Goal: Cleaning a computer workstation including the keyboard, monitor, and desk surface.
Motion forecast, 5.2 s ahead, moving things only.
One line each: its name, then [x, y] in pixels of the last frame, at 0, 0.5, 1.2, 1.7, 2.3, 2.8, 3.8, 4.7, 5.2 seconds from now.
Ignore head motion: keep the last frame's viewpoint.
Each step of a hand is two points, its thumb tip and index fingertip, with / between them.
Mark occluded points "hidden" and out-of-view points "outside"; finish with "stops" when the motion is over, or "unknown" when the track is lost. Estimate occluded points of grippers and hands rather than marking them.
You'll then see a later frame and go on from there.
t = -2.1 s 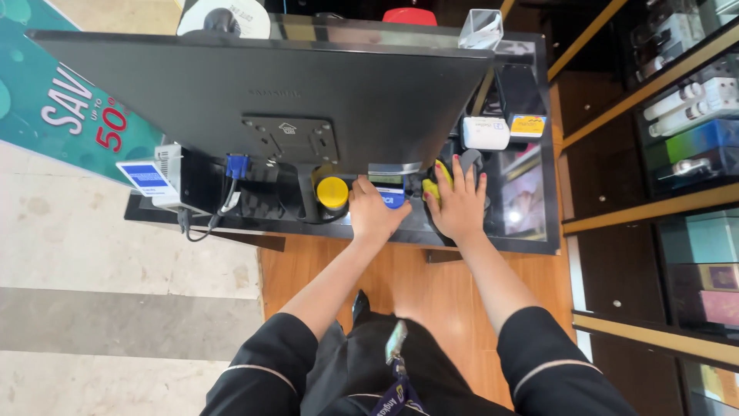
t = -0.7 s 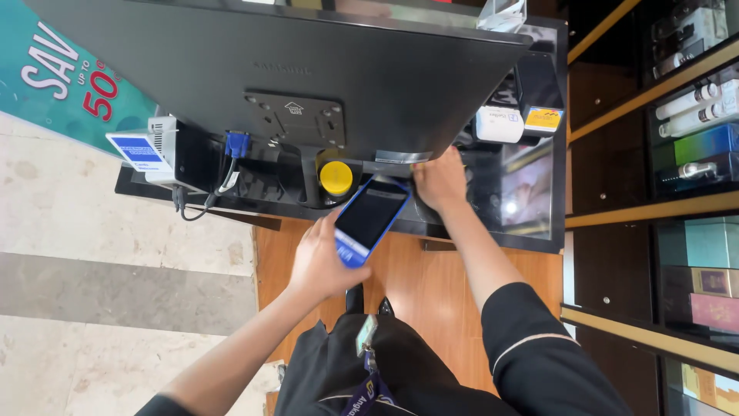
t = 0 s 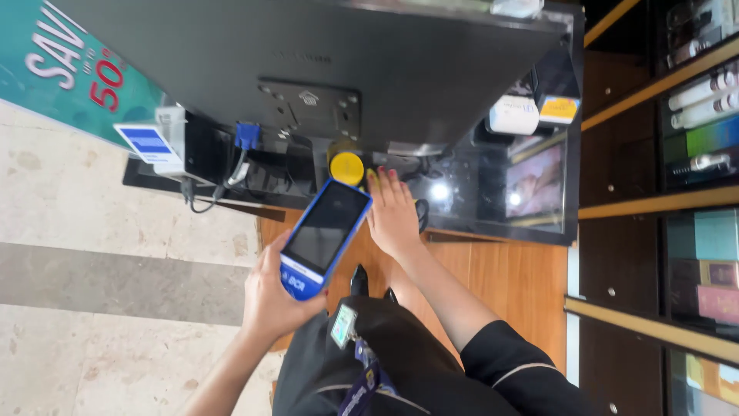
blue BCA card terminal: [324, 237] [311, 233] [296, 231] [342, 237] [379, 253] [442, 201] [533, 3] outside outside
yellow and grey cleaning cloth: [390, 194] [545, 198] [384, 197] [567, 206] [432, 186] [533, 177] [554, 236] [591, 264] [604, 224]
left hand: [321, 288]/[287, 229] [313, 290]/[273, 231] [303, 287]/[258, 227] [340, 290]/[304, 230] [374, 304]/[343, 242] [441, 246]/[408, 197] [572, 36]/[494, 42] outside/[407, 18] outside
right hand: [371, 206]/[372, 176] [512, 195]/[536, 171] [361, 213]/[372, 188] [551, 206]/[567, 181] [428, 154]/[427, 134] [528, 157]/[545, 130] [568, 215]/[566, 218] [620, 257]/[613, 248] [630, 215]/[614, 208]

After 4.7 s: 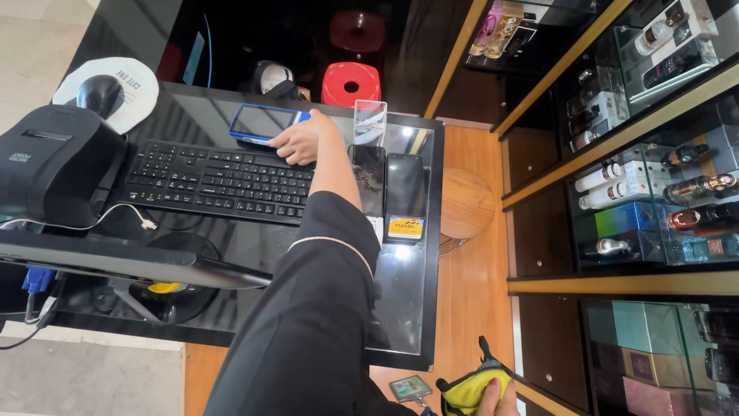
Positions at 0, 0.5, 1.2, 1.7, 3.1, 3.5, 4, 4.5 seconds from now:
yellow and grey cleaning cloth: [473, 387] [467, 352] [407, 347] hidden outside [170, 264] outside outside
left hand: [313, 111]/[266, 147] [329, 115]/[291, 133] outside outside outside outside outside outside
right hand: [499, 381]/[495, 367] [489, 345]/[479, 333] [429, 357]/[434, 318] unknown

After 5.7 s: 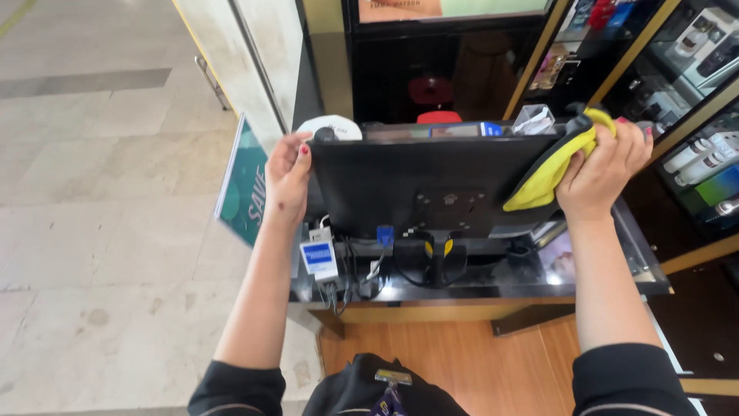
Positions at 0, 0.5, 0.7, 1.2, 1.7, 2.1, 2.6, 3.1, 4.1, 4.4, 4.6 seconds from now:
yellow and grey cleaning cloth: [558, 165] [436, 165] [357, 181] [396, 172] [383, 213] [527, 198] [405, 229] [503, 253] [584, 195] [548, 233] [549, 240]
left hand: [305, 146]/[311, 139] [311, 136]/[325, 133] [312, 145]/[326, 142] [304, 143]/[319, 140] [293, 146]/[313, 142] [290, 145]/[306, 141] [291, 143]/[304, 139] [314, 144]/[320, 132] [474, 170]/[468, 163] stops
right hand: [576, 144]/[594, 126] [407, 185]/[416, 153] [355, 204]/[343, 177] [376, 184]/[364, 166] [403, 233]/[401, 226] [508, 200]/[536, 176] [404, 238]/[397, 230] [513, 254]/[509, 226] [607, 188]/[611, 172] [570, 228]/[559, 215] [544, 240]/[557, 227]

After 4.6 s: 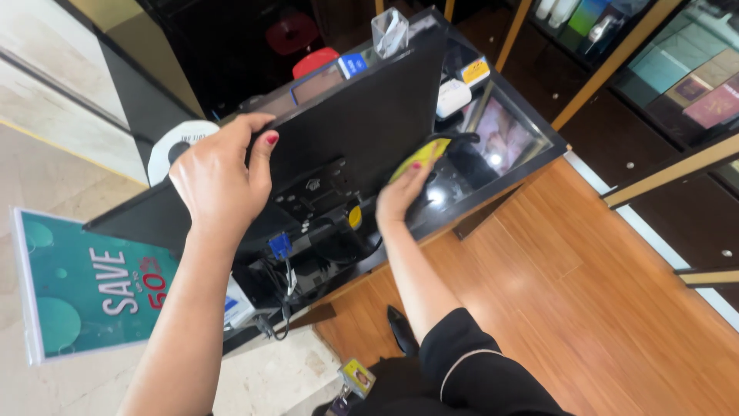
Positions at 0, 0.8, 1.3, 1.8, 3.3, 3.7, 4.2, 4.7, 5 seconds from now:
yellow and grey cleaning cloth: [423, 159] [383, 201] [412, 231] [420, 182] [397, 205] [399, 208] [413, 231] [292, 287] [275, 262]
small jar with yellow lid: [354, 216] [354, 216] [354, 216] [354, 216] [329, 211] [332, 209] [341, 229] [197, 386] [181, 324]
left hand: [273, 129]/[266, 121] [264, 124]/[258, 118] [253, 127]/[242, 116] [298, 263]/[299, 253] [346, 209]/[319, 205] [347, 207]/[313, 206] [359, 231]/[324, 222] [243, 371]/[183, 377] [208, 319]/[171, 318]
right hand: [416, 162]/[427, 143] [396, 194]/[401, 181] [429, 216]/[425, 212] [414, 196]/[418, 168] [384, 192]/[377, 188] [382, 202]/[374, 195] [409, 258]/[392, 237] [277, 299]/[264, 273] [250, 256]/[245, 237]

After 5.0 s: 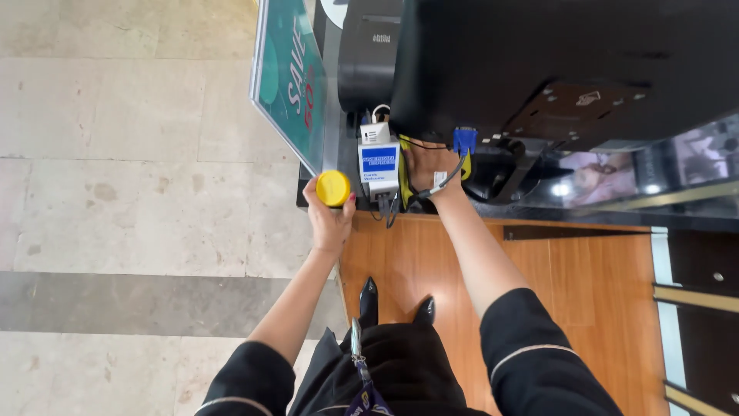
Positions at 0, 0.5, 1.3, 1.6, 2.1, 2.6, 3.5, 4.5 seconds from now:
yellow and grey cleaning cloth: [427, 173] [448, 165] [449, 172] [464, 204] [460, 176] [481, 157] [659, 156] [651, 153]
small jar with yellow lid: [333, 188] [343, 160] [353, 151] [347, 197] [329, 212] [327, 204] [471, 212] [447, 156]
left hand: [352, 196]/[320, 179] [364, 164]/[331, 149] [370, 155]/[338, 144] [367, 197]/[332, 190] [354, 215]/[324, 191] [353, 208]/[319, 182] [497, 223]/[478, 189] [606, 205]/[601, 187]
right hand: [408, 157]/[410, 137] [435, 162]/[446, 130] [423, 183]/[424, 162] [459, 209]/[457, 199] [443, 184]/[451, 160] [441, 143]/[458, 128] [628, 160]/[653, 139] [623, 181]/[618, 149]

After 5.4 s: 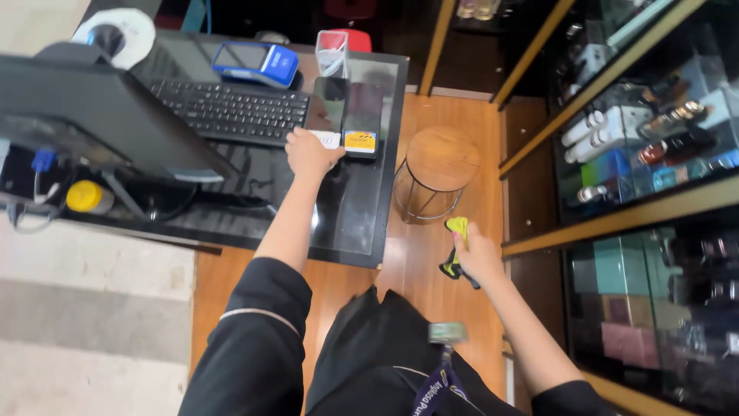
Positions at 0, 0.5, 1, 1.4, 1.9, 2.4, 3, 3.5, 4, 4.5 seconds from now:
yellow and grey cleaning cloth: [458, 251] [457, 201] [454, 178] [448, 160] [466, 159] [453, 153] [475, 103] [466, 94] [467, 91] [431, 86]
white-topped card terminal: [326, 118] [330, 131] [305, 230] [248, 239] [197, 227] [197, 239] stops
black card terminal with yellow label: [364, 121] [364, 121] [364, 121] [364, 121] [364, 121] [364, 121] [362, 134] [275, 198] [265, 213] [268, 212]
left hand: [343, 153]/[299, 134] [343, 163]/[304, 146] [310, 276]/[263, 249] [264, 270]/[216, 250] [212, 248]/[169, 226] [282, 229]/[239, 218] [378, 160]/[337, 156] [294, 224]/[247, 215] [288, 238]/[233, 244] [284, 233]/[235, 247]
right hand: [451, 235]/[464, 230] [451, 184]/[452, 183] [449, 153]/[446, 155] [446, 133]/[441, 136] [467, 132]/[462, 136] [458, 121]/[452, 124] [476, 69]/[470, 74] [465, 62]/[460, 69] [470, 55]/[463, 62] [431, 45]/[424, 53]

